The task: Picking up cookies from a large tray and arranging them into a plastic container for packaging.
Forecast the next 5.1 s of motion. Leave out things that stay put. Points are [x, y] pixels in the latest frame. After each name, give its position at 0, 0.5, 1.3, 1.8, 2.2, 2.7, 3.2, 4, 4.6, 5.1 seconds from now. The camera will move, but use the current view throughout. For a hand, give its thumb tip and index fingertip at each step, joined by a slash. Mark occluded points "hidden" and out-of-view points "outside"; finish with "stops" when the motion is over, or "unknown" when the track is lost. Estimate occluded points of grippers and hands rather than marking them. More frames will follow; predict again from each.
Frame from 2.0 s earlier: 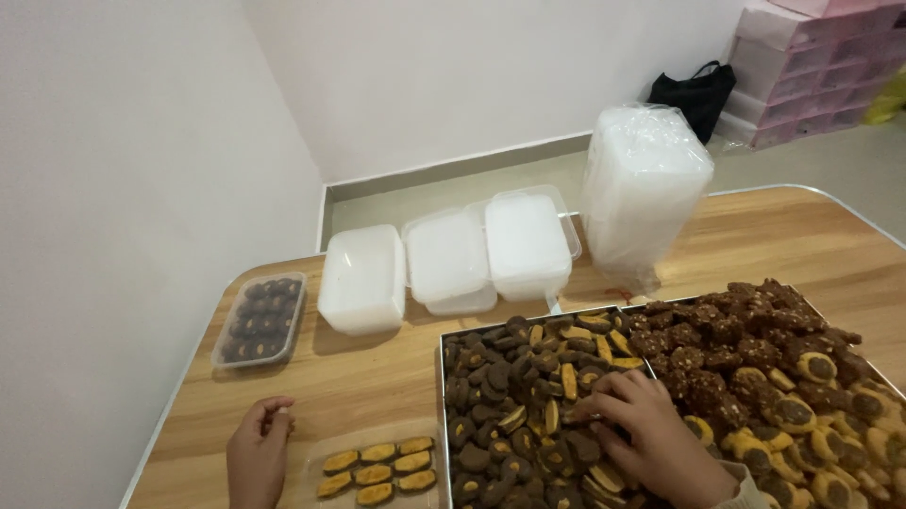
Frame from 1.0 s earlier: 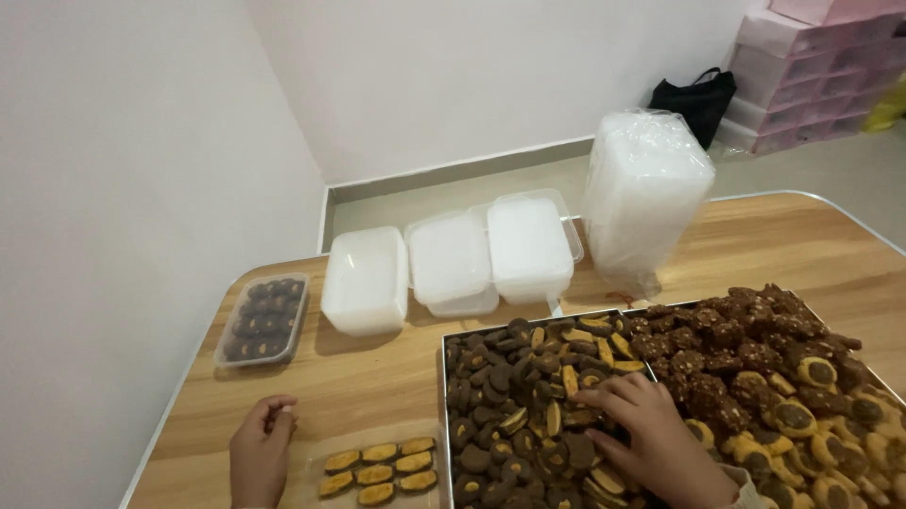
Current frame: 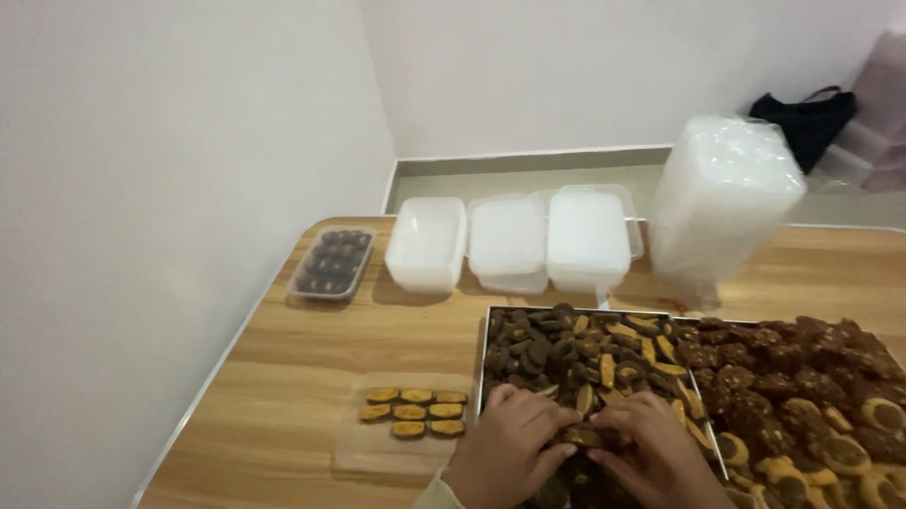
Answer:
oblong chocolate cookie with orange top: [582, 436] [491, 433] [379, 431] stops
left hand: [574, 446]/[578, 417] [445, 415]/[445, 395] [377, 441]/[370, 419] [376, 435]/[374, 422] [378, 344]/[372, 328] [367, 346]/[372, 344] stops
right hand: [592, 449]/[593, 421] [602, 444]/[597, 410] [602, 444]/[594, 416] [598, 446]/[590, 423] [578, 464]/[577, 453] [622, 421]/[618, 396] [632, 416]/[621, 389] [619, 425]/[621, 399] [619, 425]/[620, 393] [616, 421]/[620, 390]

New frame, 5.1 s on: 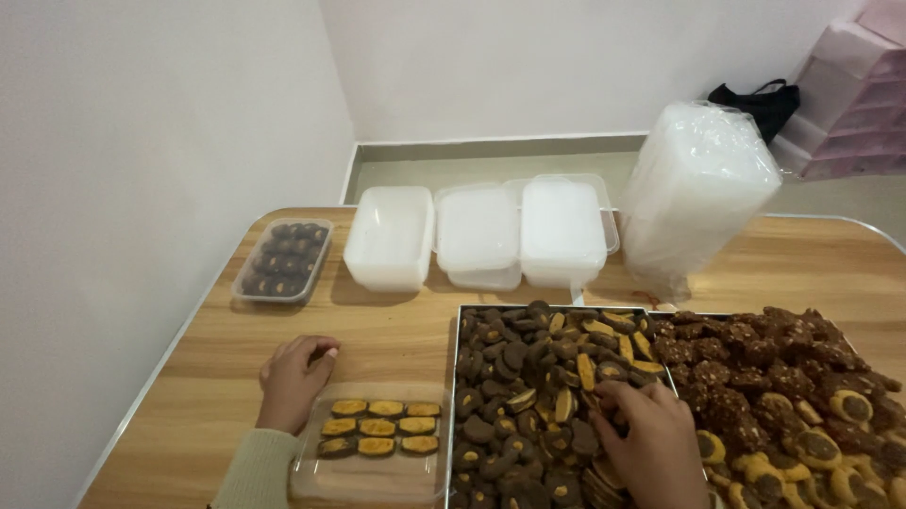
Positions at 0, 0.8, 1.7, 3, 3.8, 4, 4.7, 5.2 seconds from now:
right hand: [592, 419]/[595, 387] [593, 414]/[590, 379] [593, 417]/[591, 369] [594, 417]/[595, 368] [595, 411]/[597, 378] [590, 409]/[591, 384] [594, 415]/[587, 392] [594, 415]/[583, 405]

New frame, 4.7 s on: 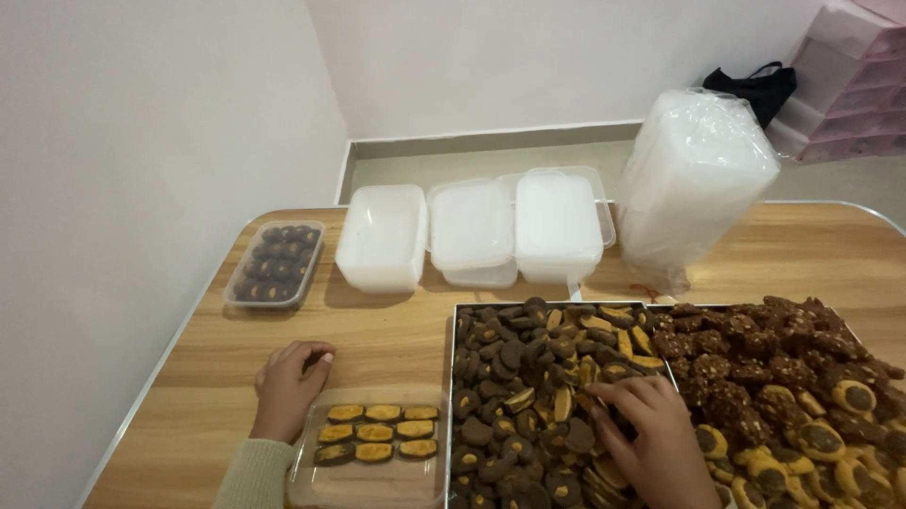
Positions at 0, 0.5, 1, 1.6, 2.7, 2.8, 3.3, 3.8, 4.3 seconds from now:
oblong chocolate cookie with orange top: [586, 402] [587, 402] [586, 402] [586, 402] [588, 403] [587, 402] [593, 397] [606, 389] [619, 383]
right hand: [594, 411]/[587, 388] [595, 412]/[583, 402] [593, 411]/[584, 407] [593, 412]/[585, 407] [590, 419]/[582, 401] [590, 419]/[583, 399] [596, 412]/[592, 381] [614, 403]/[615, 372] [626, 397]/[622, 373]

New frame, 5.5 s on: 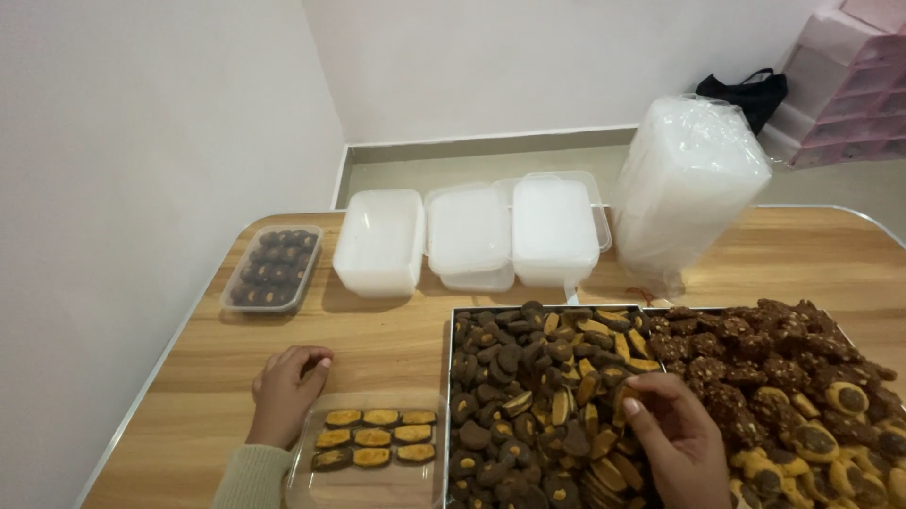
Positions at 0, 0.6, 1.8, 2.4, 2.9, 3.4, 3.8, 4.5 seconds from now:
oblong chocolate cookie with orange top: [624, 394] [626, 390] [406, 480] stops
right hand: [633, 398]/[628, 388] [621, 403]/[628, 375] [414, 491]/[400, 489] [421, 487]/[418, 471] [434, 469]/[430, 449] [595, 394]/[590, 382] [611, 400]/[600, 383] [594, 412]/[577, 378]

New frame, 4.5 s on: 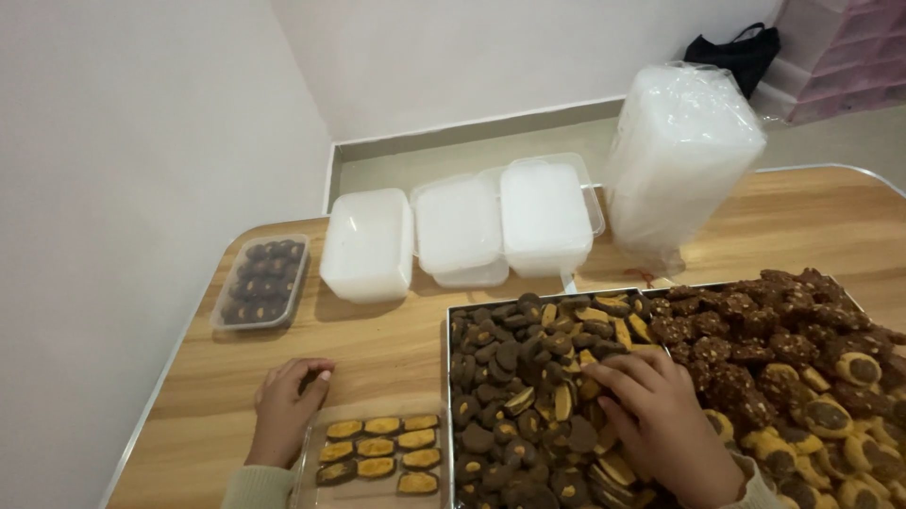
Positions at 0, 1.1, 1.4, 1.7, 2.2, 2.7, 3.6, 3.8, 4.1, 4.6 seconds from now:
oblong chocolate cookie with orange top: [590, 385] [592, 381] [590, 382] [586, 383] [592, 374] [595, 375] [612, 367] [612, 366] [610, 368] hidden
right hand: [602, 401]/[583, 367] [602, 400]/[596, 380] [598, 400]/[591, 383] [596, 403]/[592, 383] [603, 393]/[603, 372] [605, 391]/[604, 370] [613, 382]/[609, 373] [616, 380]/[607, 370] [614, 392]/[597, 382] [589, 419]/[572, 408]

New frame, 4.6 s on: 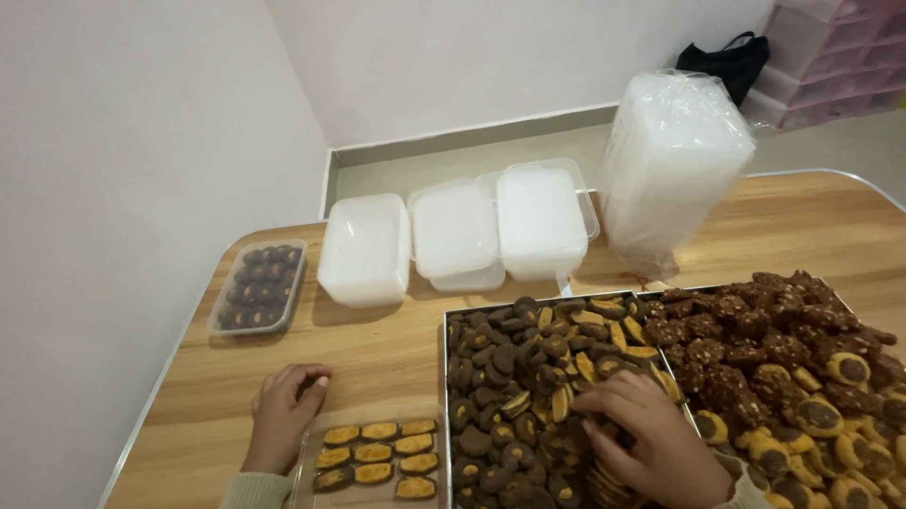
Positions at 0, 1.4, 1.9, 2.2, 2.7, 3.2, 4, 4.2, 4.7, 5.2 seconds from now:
right hand: [586, 421]/[569, 410] [569, 455]/[563, 420] [575, 435]/[565, 418] [583, 420]/[567, 417] [597, 410]/[571, 404] stops

